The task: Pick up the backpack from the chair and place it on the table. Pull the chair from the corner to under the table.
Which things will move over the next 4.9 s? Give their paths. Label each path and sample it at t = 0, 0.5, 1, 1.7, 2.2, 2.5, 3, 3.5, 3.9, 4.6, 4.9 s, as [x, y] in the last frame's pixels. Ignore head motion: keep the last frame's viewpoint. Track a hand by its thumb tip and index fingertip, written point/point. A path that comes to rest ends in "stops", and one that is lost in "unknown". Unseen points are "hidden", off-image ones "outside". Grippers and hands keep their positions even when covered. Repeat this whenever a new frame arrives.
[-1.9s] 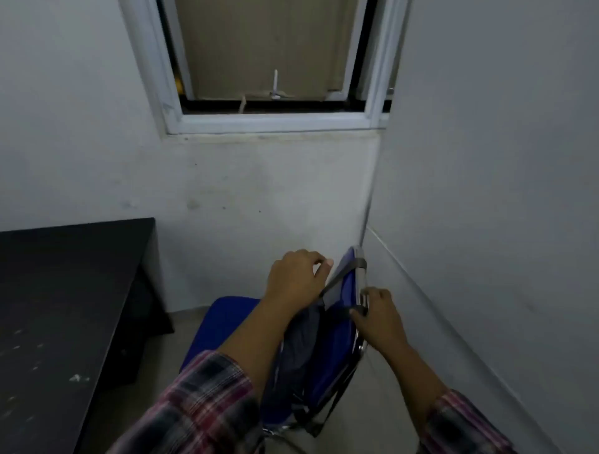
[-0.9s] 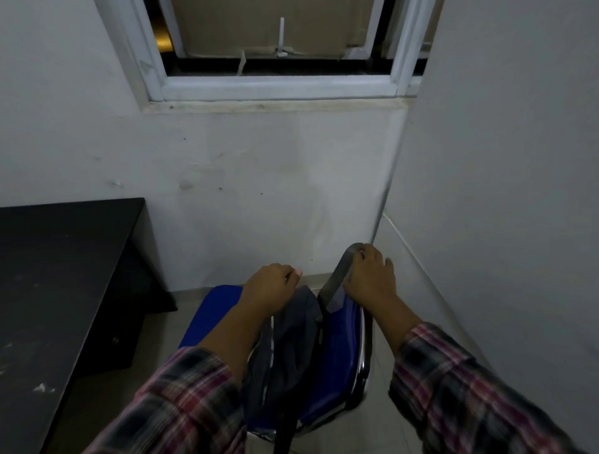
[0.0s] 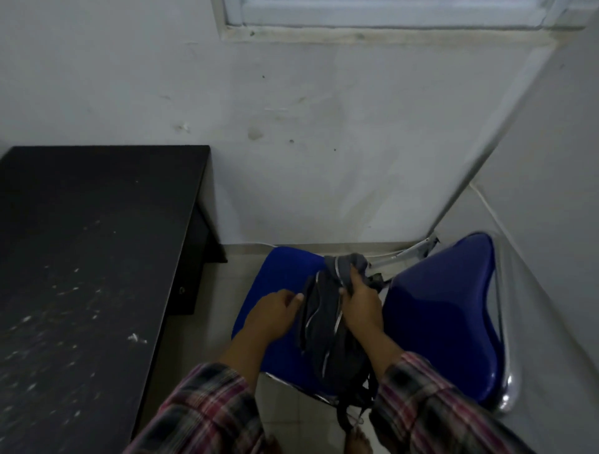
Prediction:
dark gray backpack: [335, 323] [262, 261] [90, 148] [0, 89] [94, 150] [117, 161] [109, 155] [117, 160] stops
blue chair with metal frame: [379, 328] [379, 328] [379, 328] [379, 328] [379, 328] [379, 328] [379, 328] [379, 328] [379, 328] [345, 312] [327, 313]
left hand: [302, 293]/[292, 295] [222, 272]/[245, 307] [67, 227]/[154, 211] outside/[30, 138] [68, 169]/[37, 202] [94, 159]/[49, 201] [81, 153]/[50, 200] [119, 165]/[64, 180] [228, 203]/[207, 191] [475, 306]/[441, 270] [535, 360]/[486, 279]
right hand: [346, 288]/[352, 261] [281, 201]/[282, 187] [54, 32]/[53, 2] [1, 7]/outside [152, 132]/[154, 123] [189, 159]/[198, 156] [182, 155]/[191, 146] [206, 154]/[212, 152] [293, 182]/[300, 181] [484, 252]/[500, 226] [473, 253]/[500, 227]

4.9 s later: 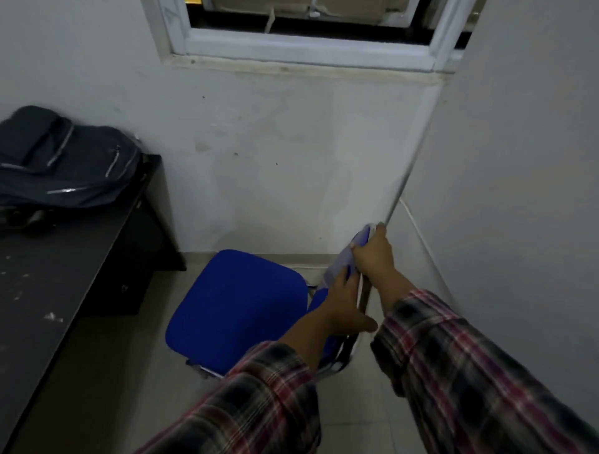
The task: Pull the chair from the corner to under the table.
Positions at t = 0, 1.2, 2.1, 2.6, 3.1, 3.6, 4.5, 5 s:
blue chair with metal frame: [267, 314] [251, 389] [192, 406] [184, 399] [149, 434] [120, 446] [120, 417] [113, 409]
left hand: [381, 326]/[357, 263] outside/[392, 414] outside outside outside outside outside [103, 425]/[64, 451]
right hand: [353, 243]/[379, 224] [381, 354]/[391, 319] outside outside/[256, 398] [228, 446]/[206, 392] [160, 409]/[186, 384] [177, 371]/[182, 337] [119, 369]/[100, 349]

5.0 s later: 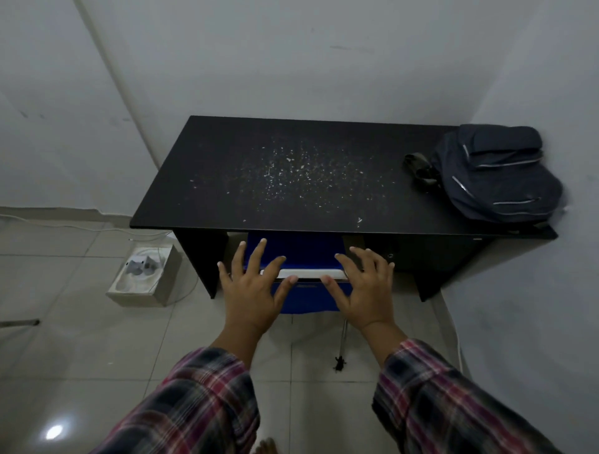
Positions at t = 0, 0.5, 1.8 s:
blue chair with metal frame: [303, 279] [305, 241] [295, 257]
left hand: [293, 277]/[281, 262] [292, 222]/[278, 220] [277, 233]/[267, 214]
right hand: [326, 274]/[338, 258] [321, 219]/[334, 219] [312, 228]/[328, 221]

